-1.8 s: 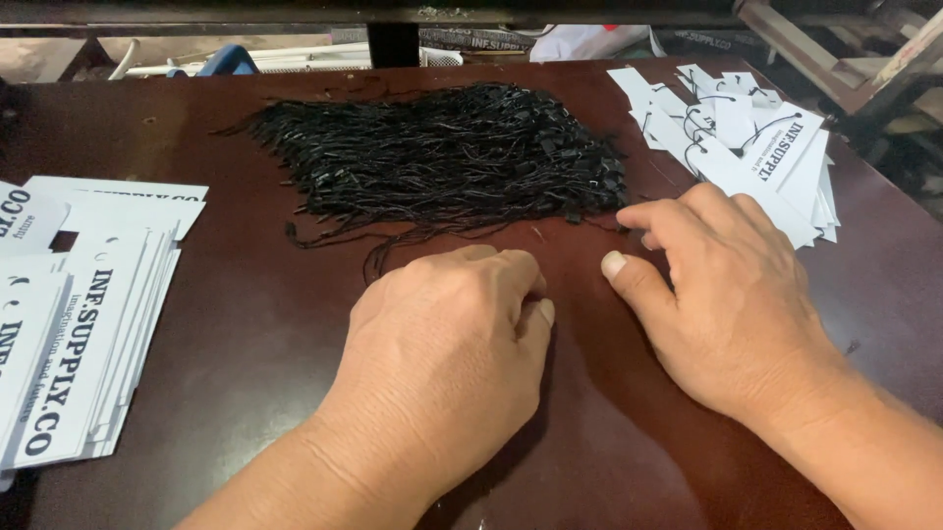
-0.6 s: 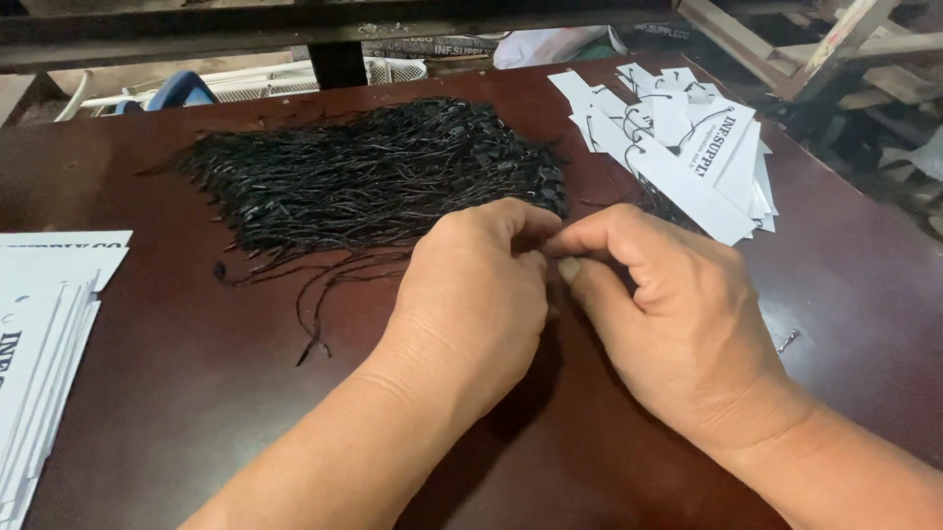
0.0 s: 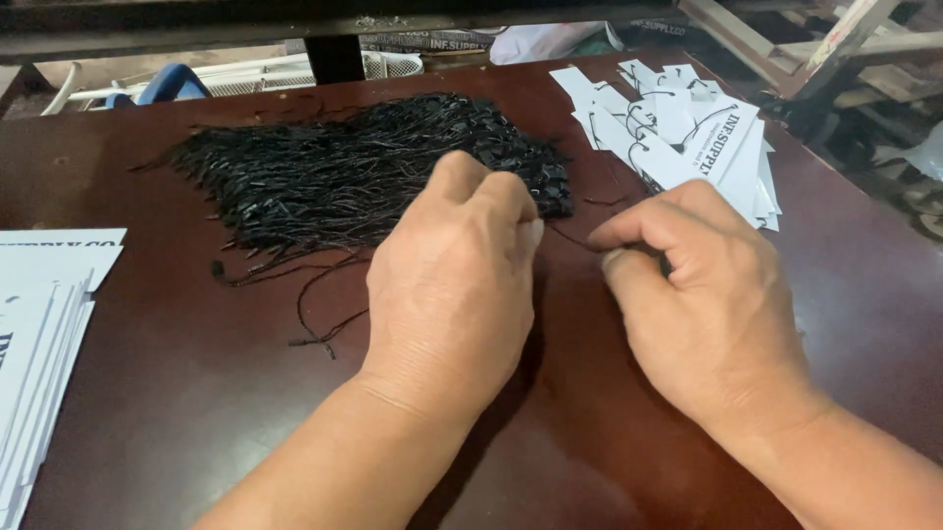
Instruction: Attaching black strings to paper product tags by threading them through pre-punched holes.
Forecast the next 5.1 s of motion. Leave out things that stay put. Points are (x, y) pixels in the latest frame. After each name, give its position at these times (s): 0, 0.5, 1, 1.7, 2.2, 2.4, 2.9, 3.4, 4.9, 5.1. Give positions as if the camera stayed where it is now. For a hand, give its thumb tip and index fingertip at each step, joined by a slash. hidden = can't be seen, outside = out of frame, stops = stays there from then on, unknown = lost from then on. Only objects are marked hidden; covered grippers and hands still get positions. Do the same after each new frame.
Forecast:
black string with plastic fastener: (569, 238) (569, 232) (573, 222) (607, 307) (596, 290) (612, 292) (616, 312) (585, 346) stops
white printed paper tag: (12, 383) (12, 383) (12, 383) (12, 383) (12, 383) (12, 383) (12, 383) hidden outside (135, 390)
left hand: (528, 224)/(517, 238) (541, 233)/(537, 238) (481, 218)/(480, 235) (568, 256)/(552, 255) (551, 278)/(555, 281) (547, 275)/(550, 276) (556, 276)/(564, 193) (116, 255)/(117, 263) outside (156, 274)/(232, 267)
right hand: (627, 257)/(595, 241) (592, 243)/(582, 257) (657, 228)/(620, 238) (563, 287)/(553, 240) (562, 271)/(571, 293) (577, 267)/(575, 285) (551, 301)/(554, 301) (576, 279)/(575, 296) stops

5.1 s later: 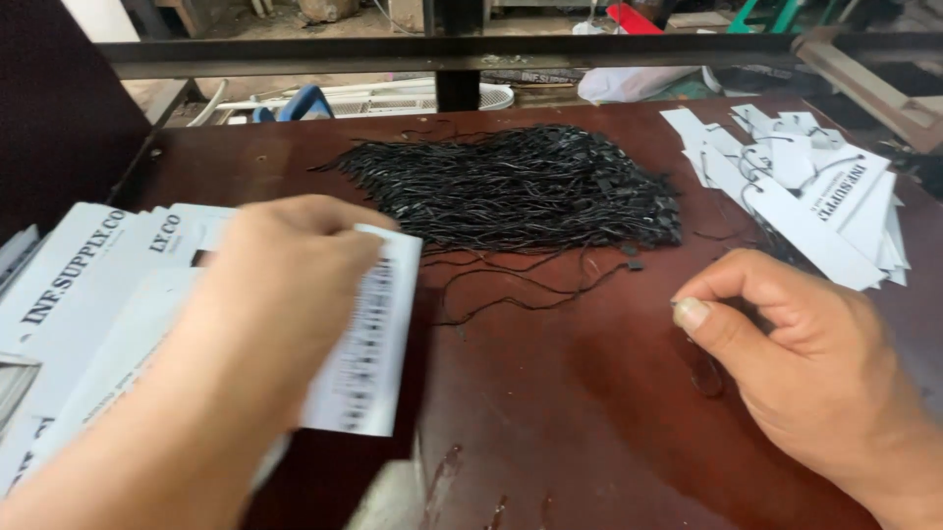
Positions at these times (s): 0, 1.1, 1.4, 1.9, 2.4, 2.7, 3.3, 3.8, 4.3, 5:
black string with plastic fastener: (704, 365) (688, 325) (689, 331) (666, 304) (643, 278) (609, 208) (812, 229) (833, 229) (798, 219) (798, 219)
white printed paper tag: (361, 333) (658, 345) (667, 348) (678, 400) (684, 363) (706, 332) (845, 281) (890, 256) (872, 230) (872, 230)
left hand: (363, 252)/(407, 254) (634, 320)/(698, 302) (642, 328)/(694, 318) (636, 301)/(639, 322) (597, 252)/(590, 280) (503, 178)/(519, 193) (666, 320)/(657, 333) (737, 398)/(731, 407) (505, 201)/(513, 211) (518, 240)/(537, 257)
right hand: (692, 309)/(687, 321) (690, 282)/(681, 293) (691, 287)/(681, 307) (660, 307)/(656, 331) (675, 306)/(651, 304) (710, 271)/(703, 249) (835, 242)/(883, 195) (909, 220)/outside (933, 223)/(932, 178) (642, 303)/(625, 277)

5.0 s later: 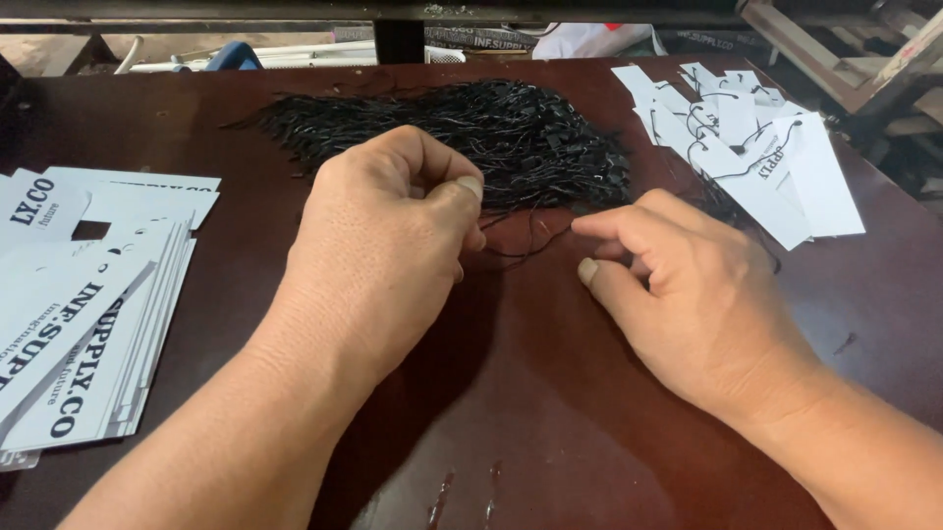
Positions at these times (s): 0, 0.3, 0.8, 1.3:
black string with plastic fastener: (516, 256) (516, 256) (523, 254) (536, 267)
left hand: (461, 193)/(482, 212) (460, 204)/(485, 219) (462, 219)/(492, 230) (480, 225)/(510, 239)
right hand: (596, 263)/(579, 236) (598, 262)/(582, 237) (606, 258)/(589, 231) (605, 258)/(613, 272)

